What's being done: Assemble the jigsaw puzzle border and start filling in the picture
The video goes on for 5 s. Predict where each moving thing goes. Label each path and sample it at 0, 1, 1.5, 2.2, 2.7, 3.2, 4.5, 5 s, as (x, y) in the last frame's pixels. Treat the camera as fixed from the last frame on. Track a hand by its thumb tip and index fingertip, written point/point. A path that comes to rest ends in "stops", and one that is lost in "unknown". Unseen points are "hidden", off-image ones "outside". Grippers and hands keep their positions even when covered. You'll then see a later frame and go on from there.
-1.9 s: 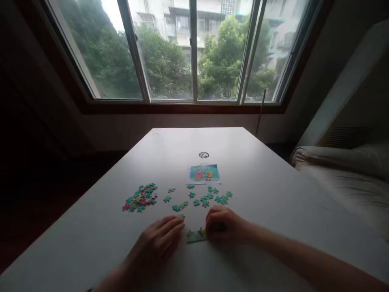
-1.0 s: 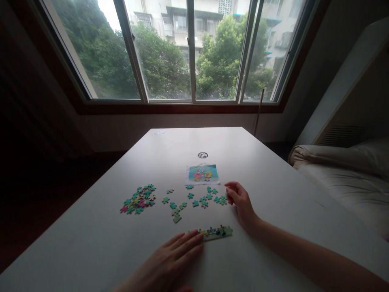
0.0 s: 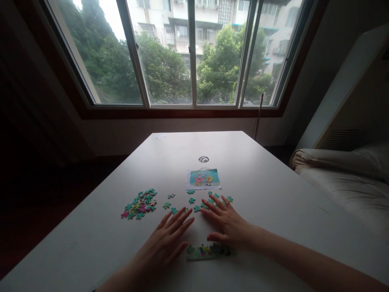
teal puzzle piece: hidden hidden (231, 207) (209, 208) stops
green puzzle piece: hidden (170, 197) (170, 197) (170, 197) (170, 197) (170, 197) (171, 198) (180, 195)
left hand: (185, 242)/(196, 221) (195, 227)/(207, 216) (197, 227)/(205, 224) (198, 217)/(204, 218) (200, 219)/(208, 218) (201, 220)/(208, 219) (168, 199)/(171, 196) (181, 192)/(182, 193)
right hand: (208, 241)/(200, 211) (228, 216)/(221, 198) (233, 207)/(228, 207) (227, 217)/(221, 215) (223, 222)/(217, 217) (223, 222)/(218, 217) (225, 218)/(223, 221) (225, 219)/(223, 222)

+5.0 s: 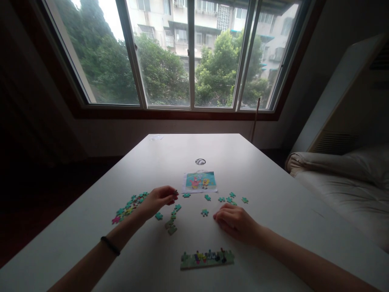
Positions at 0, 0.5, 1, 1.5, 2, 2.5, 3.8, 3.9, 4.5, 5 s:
green puzzle piece: (176, 199) (188, 205) (190, 217) (190, 217) (192, 217) hidden (196, 219) stops
left hand: (177, 195)/(178, 196) (186, 203)/(189, 203) (189, 210)/(195, 213) (188, 211)/(195, 213) (188, 215)/(194, 213) (196, 215)/(203, 214) (190, 218)/(199, 219) (190, 219)/(200, 220) (191, 218)/(198, 221) (197, 221)/(201, 221)
right hand: (222, 223)/(219, 227) (221, 224)/(219, 226) (221, 223)/(218, 226) (222, 223)/(219, 226) (220, 226)/(212, 220) (216, 242)/(204, 220) stops

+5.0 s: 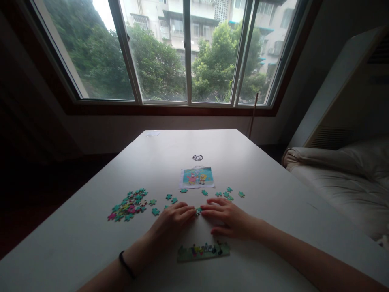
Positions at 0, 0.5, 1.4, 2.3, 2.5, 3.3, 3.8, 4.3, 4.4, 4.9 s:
right hand: (213, 235)/(202, 215) (213, 235)/(202, 215) (213, 236)/(202, 215) (225, 198)/(228, 211) (236, 183)/(236, 197) (242, 178)/(241, 189) stops

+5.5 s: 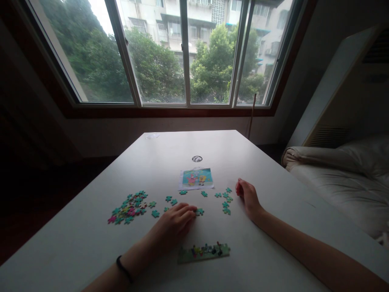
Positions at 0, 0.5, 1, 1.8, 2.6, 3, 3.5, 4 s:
teal puzzle piece: (229, 200) (229, 200) (229, 200) (230, 199) (228, 198) (213, 211) (204, 211) (204, 212)
right hand: (239, 180)/(238, 190) (239, 180)/(239, 191) (239, 179)/(239, 191) (232, 201)/(232, 198) (230, 200)/(230, 199) (213, 209)/(211, 208) (204, 208)/(204, 201) (205, 208)/(202, 202)

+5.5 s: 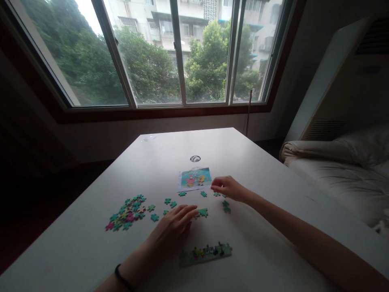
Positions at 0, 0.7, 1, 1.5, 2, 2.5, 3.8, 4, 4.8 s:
teal puzzle piece: (225, 195) (225, 195) (225, 195) (225, 195) (225, 193) (225, 194) (207, 211) stops
right hand: (212, 188)/(213, 191) (232, 168)/(231, 173) (232, 167)/(231, 173) (228, 171)/(228, 174) (225, 200)/(223, 194) (226, 199)/(224, 194) (204, 207)/(207, 205) (207, 206)/(209, 205) (205, 208)/(205, 205)

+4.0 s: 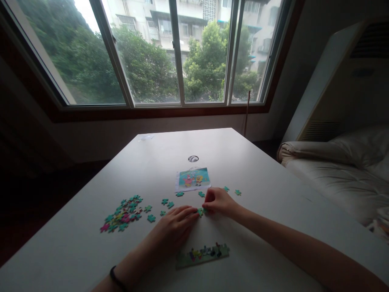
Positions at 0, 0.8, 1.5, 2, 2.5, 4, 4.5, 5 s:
left hand: (190, 224)/(203, 217) (189, 225)/(203, 217) (189, 224)/(202, 216) (190, 224)/(203, 218) (188, 223)/(199, 217) (192, 231)/(203, 218) (192, 230)/(202, 219) (187, 218)/(190, 222)
right hand: (205, 207)/(206, 205) (203, 208)/(202, 206) (202, 208)/(203, 207) (207, 211)/(207, 208) (202, 202)/(206, 204) (231, 170)/(230, 172) (228, 172)/(228, 174) (228, 214)/(222, 207)

